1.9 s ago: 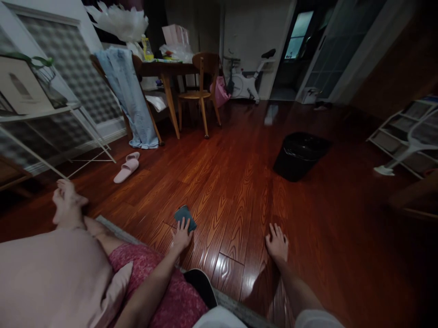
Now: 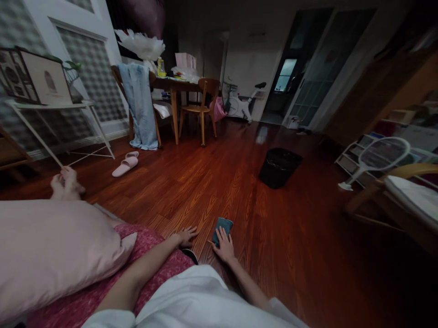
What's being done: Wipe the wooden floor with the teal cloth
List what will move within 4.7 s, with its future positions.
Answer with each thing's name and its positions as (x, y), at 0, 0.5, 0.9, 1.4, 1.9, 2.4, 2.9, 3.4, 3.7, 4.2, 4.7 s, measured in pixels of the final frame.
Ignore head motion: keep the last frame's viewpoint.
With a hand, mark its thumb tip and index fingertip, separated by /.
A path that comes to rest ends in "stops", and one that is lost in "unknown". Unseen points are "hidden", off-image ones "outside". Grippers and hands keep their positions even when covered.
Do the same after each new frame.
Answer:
teal cloth: (222, 231) (231, 228) (228, 243) (226, 230) (219, 248) (217, 241) (232, 235) (234, 258) (236, 239) (237, 257) (232, 232)
right hand: (214, 244)/(215, 230) (223, 235)/(224, 222) (224, 257)/(220, 240) (218, 232)/(221, 221) (209, 259)/(210, 242) (209, 250)/(209, 236) (223, 239)/(226, 228) (226, 269)/(225, 252) (225, 243)/(229, 232) (226, 266)/(227, 251) (222, 236)/(225, 226)

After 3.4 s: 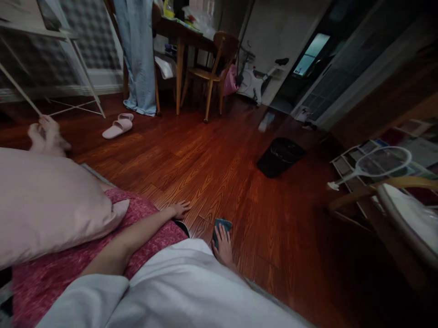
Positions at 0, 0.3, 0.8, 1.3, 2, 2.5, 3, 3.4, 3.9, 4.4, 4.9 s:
teal cloth: (222, 232) (226, 217) (224, 232) (223, 211) (232, 216) (226, 231) (226, 212) (222, 221) (216, 223) (219, 209) (209, 219)
right hand: (213, 240)/(214, 227) (215, 219)/(220, 210) (214, 238)/(216, 225) (213, 212)/(218, 204) (222, 217)/(228, 210) (218, 239)/(218, 226) (215, 215)/(221, 207) (214, 228)/(215, 216) (207, 230)/(208, 218) (208, 212)/(213, 204) (199, 226)/(201, 214)

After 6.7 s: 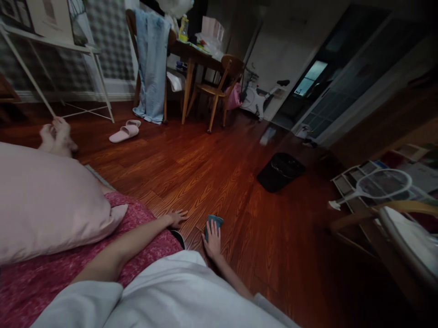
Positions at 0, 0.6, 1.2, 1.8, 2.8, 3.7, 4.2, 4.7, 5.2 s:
teal cloth: (214, 227) (206, 233) (207, 230) (220, 223) (210, 237) (218, 244) (234, 246) (239, 242) (219, 245)
right hand: (203, 233)/(207, 221) (200, 244)/(198, 230) (201, 240)/(199, 228) (211, 227)/(214, 217) (204, 249)/(203, 235) (208, 247)/(212, 235) (222, 245)/(230, 236) (230, 240)/(238, 233) (211, 254)/(212, 240)

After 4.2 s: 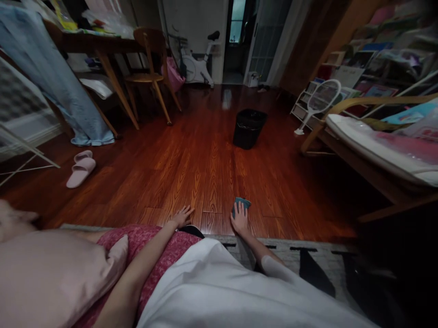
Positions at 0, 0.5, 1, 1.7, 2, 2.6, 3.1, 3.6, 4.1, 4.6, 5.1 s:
teal cloth: (241, 208) (243, 203) (229, 215) (218, 212) (249, 206) (221, 217) (232, 202) (233, 208) (214, 215) (248, 199) (209, 217)
right hand: (232, 213)/(235, 203) (236, 206)/(239, 197) (227, 225)/(222, 215) (213, 221)/(211, 211) (243, 212)/(243, 203) (218, 228)/(213, 217) (222, 208)/(225, 198) (229, 217)/(226, 207) (209, 225)/(206, 215) (241, 203)/(243, 196) (204, 227)/(201, 216)

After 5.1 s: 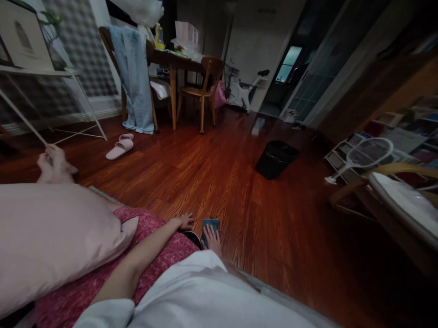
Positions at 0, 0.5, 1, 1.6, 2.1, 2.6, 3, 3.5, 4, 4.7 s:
teal cloth: (211, 231) (252, 233) (212, 224) (242, 235) (223, 217) (247, 235) (210, 221) (244, 228) (210, 221) (225, 232)
right hand: (202, 240)/(203, 227) (242, 235)/(247, 227) (204, 231)/(204, 220) (230, 237)/(235, 229) (215, 222)/(216, 213) (236, 235)/(242, 228) (203, 228)/(203, 217) (235, 230)/(240, 222) (203, 229)/(202, 218) (215, 239)/(218, 227)

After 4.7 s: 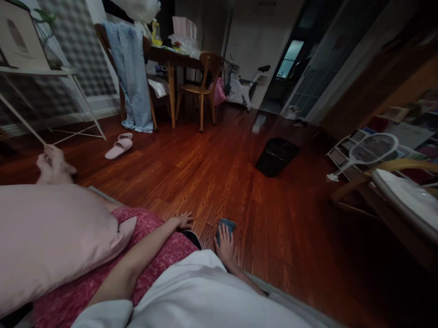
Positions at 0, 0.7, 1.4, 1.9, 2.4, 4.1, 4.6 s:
teal cloth: (225, 231) (246, 223) (224, 216) (225, 232) (231, 216) (213, 222) (245, 227)
right hand: (215, 238)/(218, 226) (235, 225)/(239, 218) (216, 222)/(217, 213) (215, 238)/(217, 227) (222, 220)/(224, 212) (205, 229)/(205, 218) (235, 228)/(240, 220)

